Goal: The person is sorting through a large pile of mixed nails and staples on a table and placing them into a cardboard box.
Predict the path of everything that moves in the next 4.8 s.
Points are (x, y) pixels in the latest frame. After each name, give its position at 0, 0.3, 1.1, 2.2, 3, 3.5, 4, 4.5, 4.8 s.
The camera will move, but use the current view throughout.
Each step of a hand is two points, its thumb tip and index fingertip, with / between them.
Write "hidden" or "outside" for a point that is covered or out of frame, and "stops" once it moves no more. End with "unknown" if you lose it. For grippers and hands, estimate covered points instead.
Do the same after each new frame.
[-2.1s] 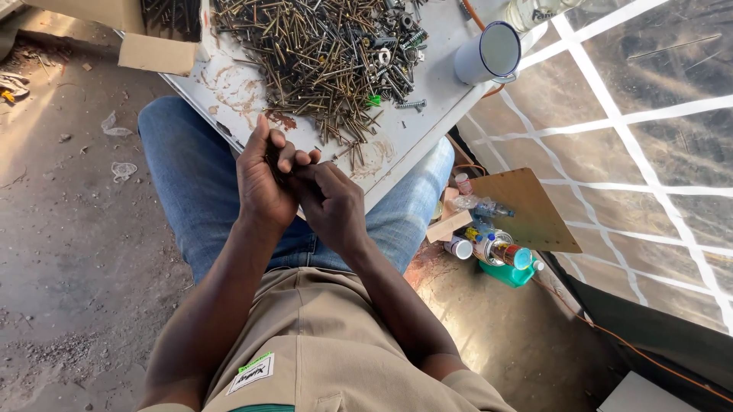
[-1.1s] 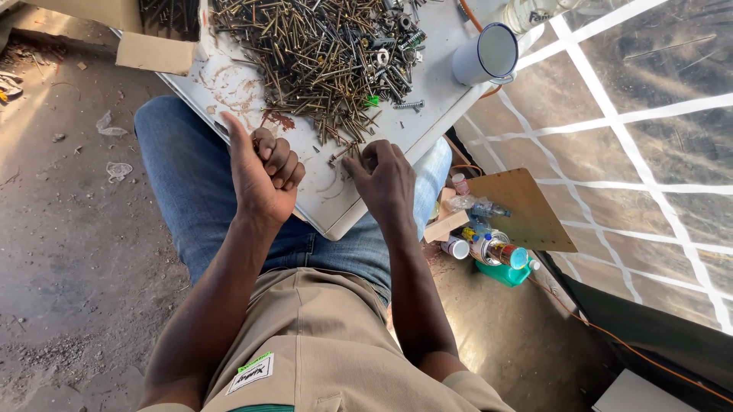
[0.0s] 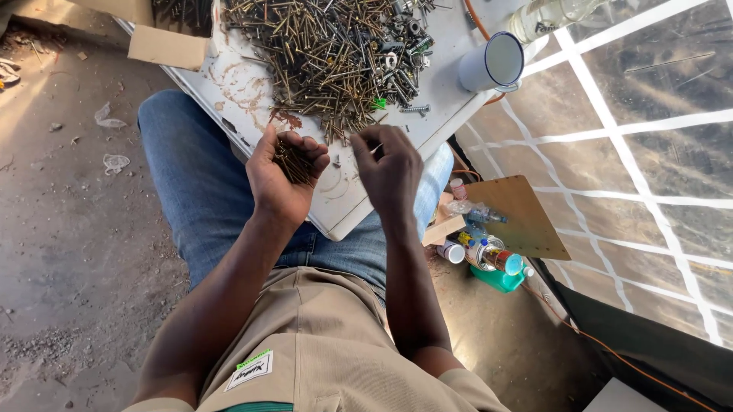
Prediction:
right hand: (354, 135)/(359, 136) (360, 134)/(367, 129) (345, 124)/(352, 127) (354, 143)/(360, 140) (346, 138)/(355, 141) (383, 152)/(388, 154) (289, 161)/(290, 160) (308, 184)/(317, 186) (314, 191)/(318, 188)

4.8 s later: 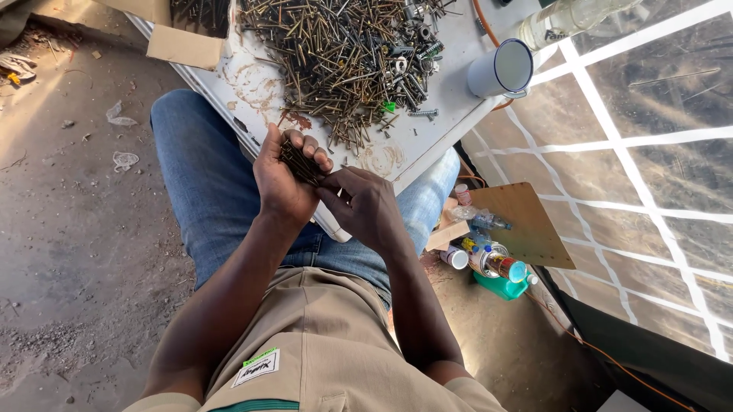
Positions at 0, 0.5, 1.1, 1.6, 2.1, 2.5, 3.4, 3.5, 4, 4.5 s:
bunch of rusty nails: (300, 161) (299, 161) (279, 154) (287, 155) (295, 159) (302, 156) (300, 158) (302, 159) (293, 158) (294, 160)
left hand: (270, 126)/(298, 145) (268, 126)/(300, 140) (269, 124)/(284, 149) (276, 122)/(294, 145) (277, 123)/(301, 143) (277, 123)/(307, 131) (274, 124)/(303, 141) (279, 124)/(307, 141) (273, 121)/(298, 150) (269, 121)/(296, 148)
right hand: (321, 191)/(325, 188) (319, 178)/(327, 175) (327, 169)/(328, 171) (354, 142)/(357, 146) (344, 143)/(349, 144) (311, 150)/(326, 145) (350, 133)/(351, 131) (342, 138)/(343, 130) (339, 145)/(347, 139) (358, 136)/(358, 132)

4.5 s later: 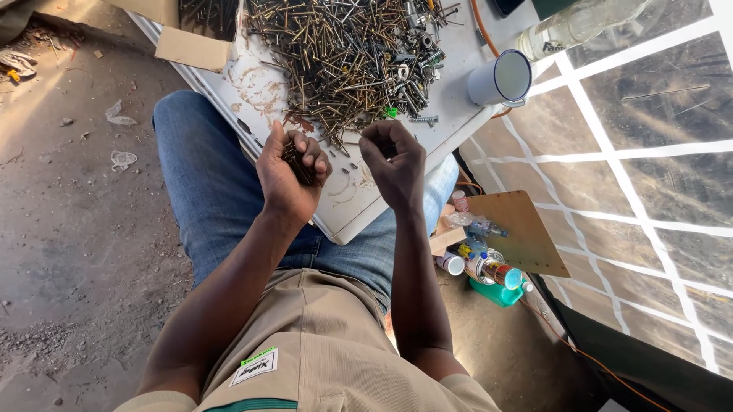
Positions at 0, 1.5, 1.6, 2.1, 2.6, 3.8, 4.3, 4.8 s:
right hand: (362, 139)/(362, 136) (317, 140)/(320, 119) (305, 152)/(311, 141) (352, 131)/(358, 124) (359, 130)/(363, 128) (361, 115)/(361, 108) (341, 125)/(332, 119) (334, 130)/(330, 126)

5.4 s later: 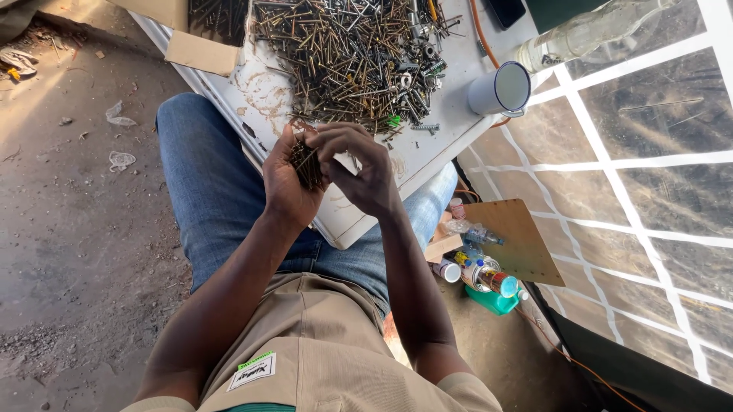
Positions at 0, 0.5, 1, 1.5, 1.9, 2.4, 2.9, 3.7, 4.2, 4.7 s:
left hand: (285, 127)/(313, 140) (298, 127)/(314, 134) (292, 123)/(312, 144) (294, 125)/(312, 147) (291, 127)/(308, 149) (293, 133)/(320, 139) (290, 139)/(323, 149) (290, 124)/(305, 152) outside outside
right hand: (317, 160)/(319, 162) (338, 155)/(342, 156) (346, 173)/(348, 169) (328, 136)/(329, 133) (313, 190)/(316, 182) (331, 157)/(339, 156) (314, 174)/(318, 178) (352, 164)/(354, 179) (378, 149)/(375, 161) (384, 151)/(380, 164)

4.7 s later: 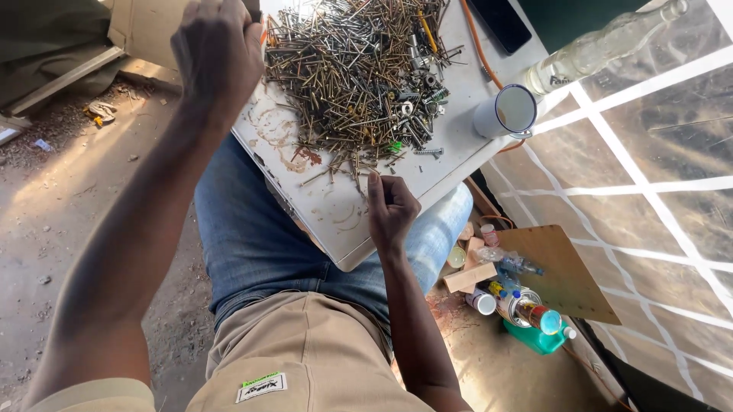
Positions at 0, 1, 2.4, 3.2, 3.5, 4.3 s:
bunch of rusty nails: hidden hidden (302, 187) (290, 198) (283, 197) (302, 197)
left hand: (260, 25)/(241, 33) (326, 187)/(321, 187) (290, 175)/(307, 167) (275, 170)/(299, 176) (264, 167)/(285, 183) (289, 172)/(314, 182)
right hand: (374, 177)/(371, 189) (356, 171)/(358, 167) (335, 157)/(336, 154) (342, 165)/(338, 157) (334, 170)/(333, 167) (306, 205)/(306, 201)

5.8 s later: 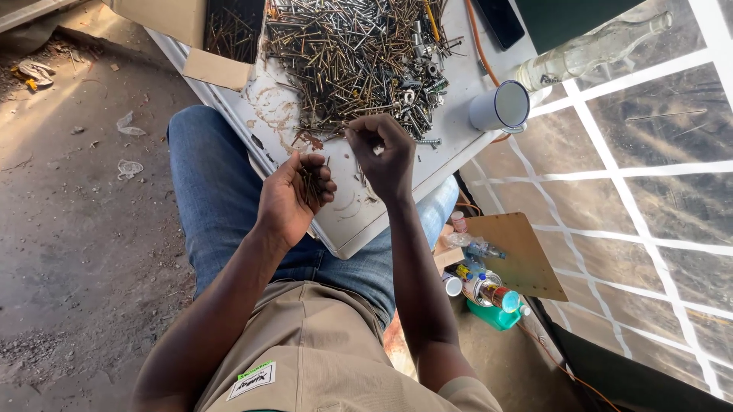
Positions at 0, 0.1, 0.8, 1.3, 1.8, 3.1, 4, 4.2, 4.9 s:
left hand: (296, 154)/(322, 160) (297, 153)/(325, 157) (296, 156)/(316, 164) (296, 152)/(321, 161) (285, 145)/(306, 165) (298, 163)/(322, 151) (281, 142)/(295, 175) (289, 145)/(305, 173) (298, 150)/(328, 166)
right hand: (349, 131)/(349, 129) (333, 156)/(335, 150) (341, 134)/(343, 129) (337, 150)/(341, 143) (331, 186)/(337, 187) (324, 196)/(324, 192) (362, 180)/(363, 179) (379, 173)/(385, 165) (355, 170)/(355, 167)

